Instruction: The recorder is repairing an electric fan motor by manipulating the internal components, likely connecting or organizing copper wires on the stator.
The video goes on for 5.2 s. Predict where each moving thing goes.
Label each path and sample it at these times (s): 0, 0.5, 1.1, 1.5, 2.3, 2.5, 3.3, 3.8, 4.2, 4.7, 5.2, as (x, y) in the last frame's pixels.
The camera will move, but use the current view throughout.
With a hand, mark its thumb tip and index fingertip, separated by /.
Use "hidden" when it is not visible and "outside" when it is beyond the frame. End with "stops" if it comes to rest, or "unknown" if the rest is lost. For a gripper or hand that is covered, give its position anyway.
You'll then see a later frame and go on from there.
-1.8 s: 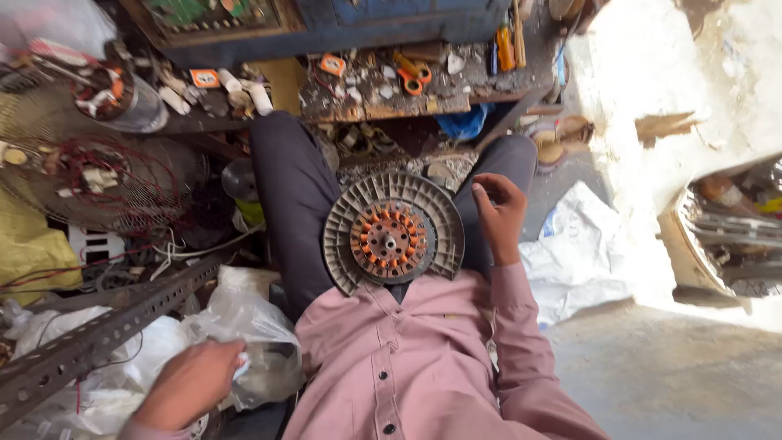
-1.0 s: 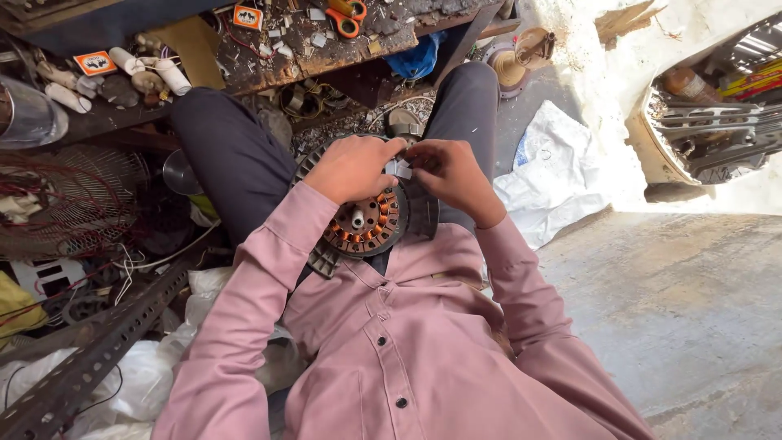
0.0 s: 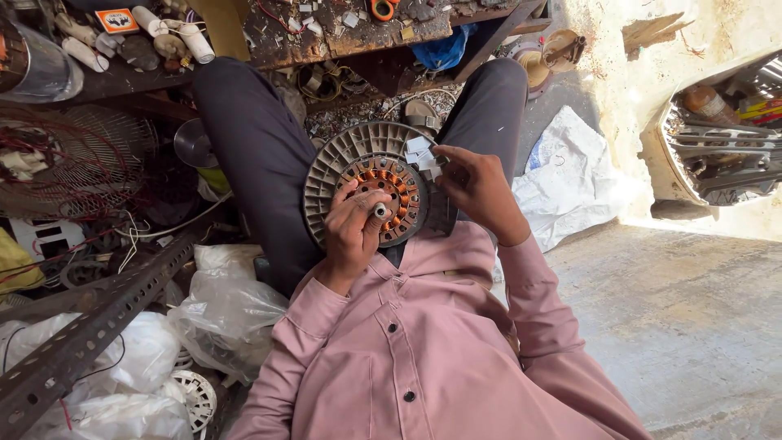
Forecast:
copper-wound fan stator with shaft: (384, 202) (380, 197) (368, 185) (368, 185) (360, 191) (366, 186) (364, 187) (361, 186) (370, 206) stops
small white insulation paper piece: hidden (448, 185) (375, 241) (378, 247) (369, 194) (368, 187) hidden hidden hidden hidden hidden
left hand: (388, 207)/(388, 194) (351, 153)/(364, 160) (374, 245)/(367, 242) (372, 249)/(368, 246) (338, 189)/(328, 174) (352, 187)/(329, 169) (360, 193)/(332, 170) (361, 191)/(329, 176) (376, 223)/(345, 225) (374, 224)/(343, 231) (368, 224)/(332, 193)
right hand: (441, 180)/(436, 152) (451, 186)/(448, 181) (386, 244)/(386, 241) (386, 247)/(387, 249) (369, 208)/(374, 192) (367, 195)/(373, 188) (374, 191)/(364, 178) (367, 187)/(366, 158) (375, 218)/(381, 199) (372, 214)/(383, 199) (380, 214)/(383, 192)

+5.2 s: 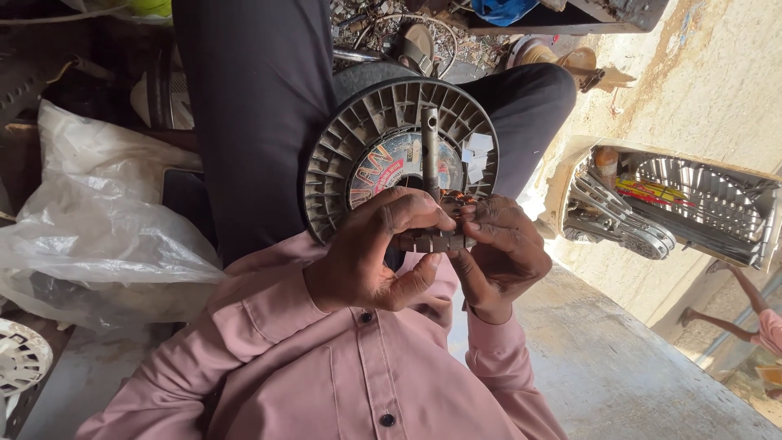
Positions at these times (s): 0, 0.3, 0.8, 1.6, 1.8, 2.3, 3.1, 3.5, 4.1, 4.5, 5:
copper-wound fan stator with shaft: (436, 229) (433, 223) (447, 197) (459, 202) (459, 202) (459, 202) (451, 196) (447, 197) (440, 226) stops
small white insulation paper piece: hidden hidden hidden (479, 226) (446, 251) (419, 252) hidden hidden hidden hidden hidden
left hand: (435, 257)/(429, 206) (436, 251)/(426, 202) (432, 205)/(426, 157) (434, 259)/(426, 248) (447, 261)/(445, 254) (412, 254)/(409, 259) (444, 196)/(421, 169) (446, 214)/(437, 173) (443, 249)/(417, 249) stops
right hand: (449, 247)/(470, 226) (452, 238)/(470, 216) (534, 200)/(545, 178) (483, 232)/(485, 229) (442, 253)/(442, 256) (422, 267)/(424, 257) (448, 202)/(467, 204) (456, 212)/(467, 201) (450, 240)/(469, 227) (451, 244)/(475, 241) (455, 243)/(480, 241)

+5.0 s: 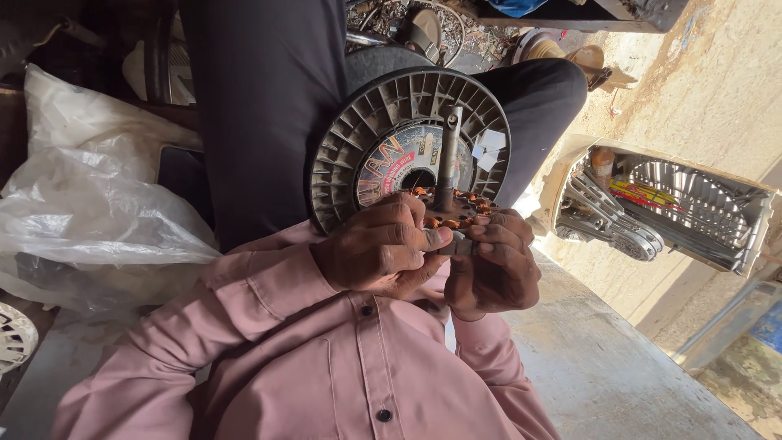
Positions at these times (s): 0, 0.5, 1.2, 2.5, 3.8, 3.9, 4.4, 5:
copper-wound fan stator with shaft: (442, 222) (448, 233) (455, 190) (455, 184) (466, 192) (467, 195) (454, 200) (446, 234)
left hand: (447, 256)/(420, 257) (445, 260)/(461, 222) (433, 208)/(411, 154) (419, 262)/(413, 266) (464, 199)/(465, 171) (471, 214)/(472, 172) (464, 214)/(455, 184) (452, 276)/(425, 281)
right hand: (460, 246)/(485, 246) (470, 246)/(505, 248) (504, 186)/(525, 170) (432, 258)/(433, 262) (467, 222)/(498, 213) (471, 223)/(493, 213) (478, 214)/(524, 189) (458, 265)/(485, 256)

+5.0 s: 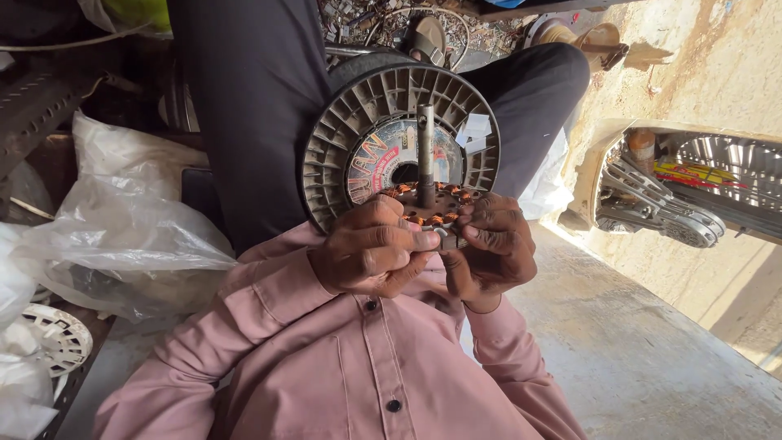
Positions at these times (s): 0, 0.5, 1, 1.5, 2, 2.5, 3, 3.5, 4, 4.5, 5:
copper-wound fan stator with shaft: (428, 216) (438, 204) (443, 192) (441, 184) (441, 184) (441, 184) (439, 187) (438, 179) (432, 186) (431, 201) (423, 221)
small white insulation paper piece: hidden hidden hidden (454, 232) (426, 245) (418, 267) (448, 196) hidden hidden hidden hidden
left hand: (435, 254)/(401, 257) (436, 227)/(412, 192) (399, 204)/(372, 176) (443, 261)/(435, 242) (426, 259)/(421, 258) (411, 262)/(406, 269) (442, 195)/(444, 156) (436, 185)/(421, 159) (439, 197)/(406, 173) (437, 213)/(403, 194) (425, 263)/(382, 239)
right hand: (439, 242)/(465, 231) (528, 190)/(543, 163) (497, 153)/(503, 144) (464, 242)/(473, 216) (431, 247)/(432, 248) (418, 288)/(428, 269) (441, 202)/(465, 198) (436, 201)/(460, 187) (446, 189)/(481, 165) (445, 206)/(459, 188) (442, 247)/(460, 239)

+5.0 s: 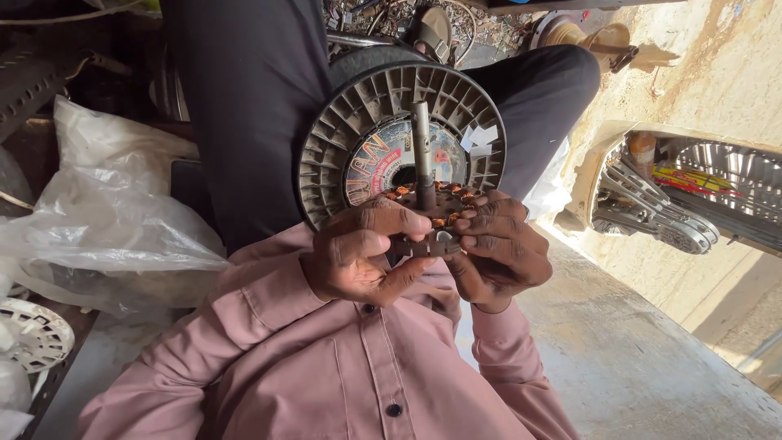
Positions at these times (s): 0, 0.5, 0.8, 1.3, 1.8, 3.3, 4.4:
copper-wound fan stator with shaft: (429, 221) (433, 181) (444, 188) (437, 172) (437, 172) (439, 185) (426, 191)
left hand: (428, 265)/(385, 239) (407, 195)/(378, 165) (395, 196)/(372, 185) (418, 238)/(419, 241) (423, 271)/(422, 264) (425, 190)/(435, 150) (438, 203)/(414, 147)
right hand: (447, 248)/(466, 241) (505, 157)/(517, 136) (485, 155)/(499, 142) (444, 272)/(450, 266) (431, 227)/(429, 231) (442, 198)/(459, 203) (448, 197)/(486, 168)

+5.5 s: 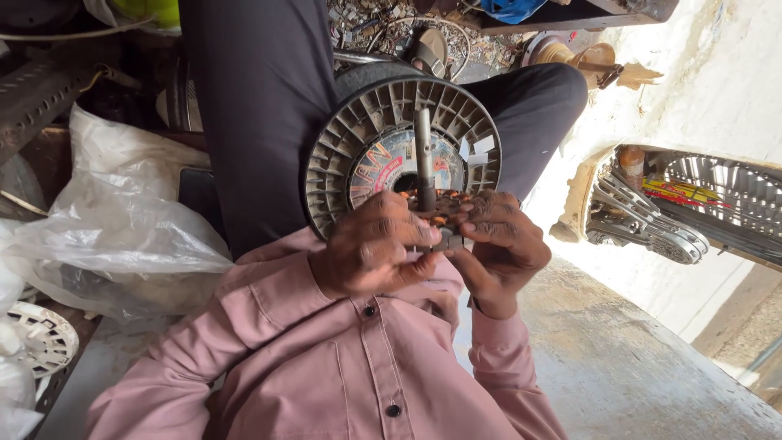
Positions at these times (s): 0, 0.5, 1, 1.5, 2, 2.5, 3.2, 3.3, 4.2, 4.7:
copper-wound fan stator with shaft: (430, 219) (427, 217) (441, 191) (451, 192) (451, 192) (451, 192) (451, 192) (450, 195) (442, 186) (431, 221)
small white insulation paper piece: hidden hidden hidden (536, 162) (432, 260) (433, 251) (435, 238) (460, 206) hidden hidden
left hand: (440, 259)/(406, 254) (443, 261)/(411, 198) (417, 194)/(391, 153) (406, 248)/(394, 233) (429, 262)/(424, 255) (402, 271)/(391, 274) (419, 225)/(409, 228) (448, 197)/(456, 169) (446, 197)/(441, 136) (438, 252)/(416, 251)
right hand: (443, 245)/(463, 227) (449, 239)/(468, 220) (553, 167)/(558, 146) (527, 172)/(534, 167) (430, 268)/(430, 271) (416, 271)/(416, 282) (430, 247)/(455, 238) (448, 211)/(475, 206) (458, 190)/(509, 172) (443, 243)/(468, 227)

